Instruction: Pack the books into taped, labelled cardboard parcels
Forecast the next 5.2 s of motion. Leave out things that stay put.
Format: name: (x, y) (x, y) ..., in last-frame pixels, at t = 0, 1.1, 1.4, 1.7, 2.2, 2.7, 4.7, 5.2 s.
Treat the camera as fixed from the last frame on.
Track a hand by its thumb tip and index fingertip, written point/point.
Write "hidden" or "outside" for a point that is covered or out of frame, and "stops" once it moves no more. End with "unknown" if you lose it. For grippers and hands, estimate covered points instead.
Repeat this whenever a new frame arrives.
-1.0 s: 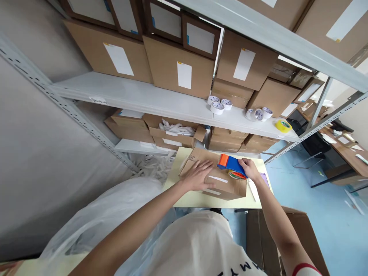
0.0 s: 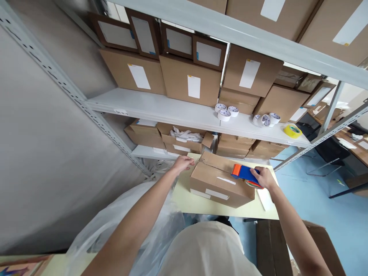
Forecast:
cardboard parcel box: (221, 181) (227, 179) (230, 177) (230, 173) (235, 172) (234, 171) (213, 177) (215, 172)
blue and orange tape dispenser: (247, 175) (254, 176) (266, 187) (263, 186) (275, 192) (257, 189) (256, 195) (256, 195)
left hand: (198, 159)/(194, 163) (211, 177)/(209, 158) (212, 177)/(208, 157) (249, 198)/(243, 170) (251, 195)/(252, 172) (258, 190)/(252, 188) (191, 172)/(186, 168) (198, 167)/(194, 161)
right hand: (250, 168)/(258, 177) (259, 170)/(267, 179) (271, 181)/(277, 189) (268, 181)/(273, 188) (278, 186)/(282, 194) (260, 186)/(263, 188) (241, 185)/(243, 182) (238, 180)/(236, 175)

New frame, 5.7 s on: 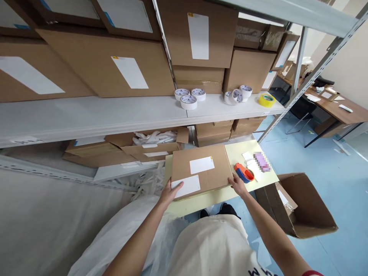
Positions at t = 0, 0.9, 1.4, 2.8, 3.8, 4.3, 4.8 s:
cardboard parcel box: (201, 170) (202, 169) (217, 160) (220, 167) (210, 164) (205, 163) (202, 163)
blue and orange tape dispenser: (244, 173) (246, 169) (246, 169) (244, 192) (240, 195) (229, 152) (227, 153)
right hand: (229, 178)/(228, 174) (241, 180)/(241, 175) (244, 177)/(241, 174) (243, 196)/(241, 204) (241, 197)/(236, 204) (231, 151)/(229, 153) (230, 160)/(227, 151)

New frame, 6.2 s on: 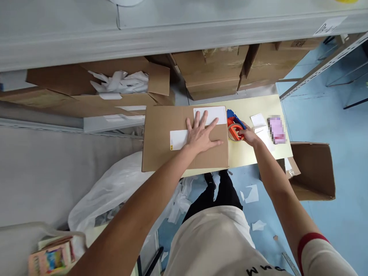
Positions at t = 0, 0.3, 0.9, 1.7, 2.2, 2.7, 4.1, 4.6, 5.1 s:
cardboard parcel box: (186, 138) (186, 137) (186, 134) (195, 132) (195, 132) (188, 131) (185, 134) (183, 136) (183, 136)
blue and orange tape dispenser: (235, 126) (237, 155) (225, 178) (235, 146) (225, 186) (236, 121) (226, 179) (220, 193) (220, 147)
left hand: (221, 143)/(216, 119) (221, 144)/(217, 118) (222, 137)/(214, 113) (223, 142)/(217, 120) (223, 141)/(217, 118) (207, 143)/(193, 120) (193, 152)/(192, 136) (224, 217)/(214, 191) (213, 162)/(203, 144)
right hand: (239, 133)/(234, 121) (243, 166)/(237, 148) (225, 188)/(229, 169) (241, 156)/(236, 139) (225, 196)/(231, 175) (239, 130)/(235, 118) (232, 189)/(230, 169) (224, 206)/(219, 209) (234, 166)/(243, 153)

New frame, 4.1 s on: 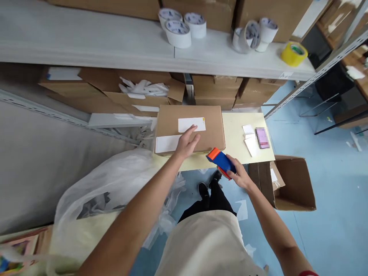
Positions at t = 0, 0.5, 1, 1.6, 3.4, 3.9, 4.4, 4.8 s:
cardboard parcel box: (190, 130) (188, 132) (188, 132) (188, 132) (193, 135) (197, 131) (193, 129) (190, 126)
blue and orange tape dispenser: (221, 163) (219, 159) (224, 119) (221, 44) stops
left hand: (200, 134)/(198, 128) (222, 169)/(214, 160) (220, 123)/(213, 120) (216, 37)/(217, 48) (159, 134)/(153, 128) (165, 119)/(156, 113) (203, 129)/(203, 124) (247, 156)/(249, 152)
right hand: (226, 171)/(224, 155) (220, 176)/(216, 180) (230, 140)/(236, 126) (221, 62)/(228, 47) (230, 137)/(234, 128) (230, 128)/(233, 121) (228, 131)/(233, 123) (247, 152)/(245, 143)

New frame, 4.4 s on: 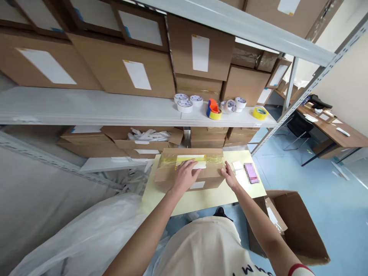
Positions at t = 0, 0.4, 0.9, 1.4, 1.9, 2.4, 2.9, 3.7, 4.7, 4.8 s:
white shipping label: (243, 180) (243, 178) (241, 181) (242, 182) (247, 175) (251, 174) (255, 173) (248, 158) (248, 160) (247, 156)
left hand: (199, 169)/(199, 164) (240, 192)/(241, 187) (239, 192)/(237, 191) (238, 185)/(237, 187) (241, 175)/(238, 178) (247, 176)/(241, 173) (248, 172)/(247, 174) (244, 163)/(238, 159) (246, 158)/(245, 161) (244, 152)/(244, 156)
right hand: (221, 168)/(225, 160) (241, 188)/(238, 179) (241, 188)/(236, 182) (240, 188)/(236, 189) (247, 174)/(246, 177) (254, 171)/(254, 174) (255, 169)/(257, 174) (253, 167)/(252, 172) (249, 173)/(248, 169) (250, 173)/(249, 169)

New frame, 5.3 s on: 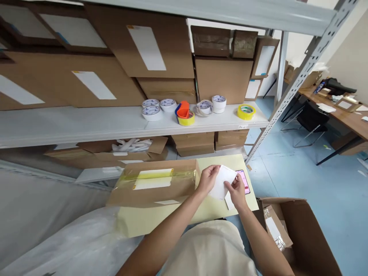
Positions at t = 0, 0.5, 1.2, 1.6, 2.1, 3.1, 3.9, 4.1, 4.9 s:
white shipping label: (223, 182) (180, 200) (158, 241) (160, 227) (155, 219) (149, 209) (149, 189) (140, 185) (118, 200)
label backing paper: hidden hidden hidden hidden hidden (109, 224) (76, 152) hidden hidden
left hand: (220, 166)/(222, 168) (174, 208)/(177, 209) (137, 249)/(152, 242) (150, 247)/(157, 246) (172, 236)/(174, 243) (86, 227)/(88, 232) (92, 159)/(98, 154) (84, 169)/(86, 161) (97, 202)/(102, 207)
right hand: (225, 181)/(229, 173) (184, 209)/(195, 193) (161, 245)/(162, 234) (158, 248)/(159, 240) (174, 238)/(174, 237) (166, 207)/(173, 210) (154, 206)/(164, 206) (145, 202)/(156, 202) (116, 220)/(138, 201)

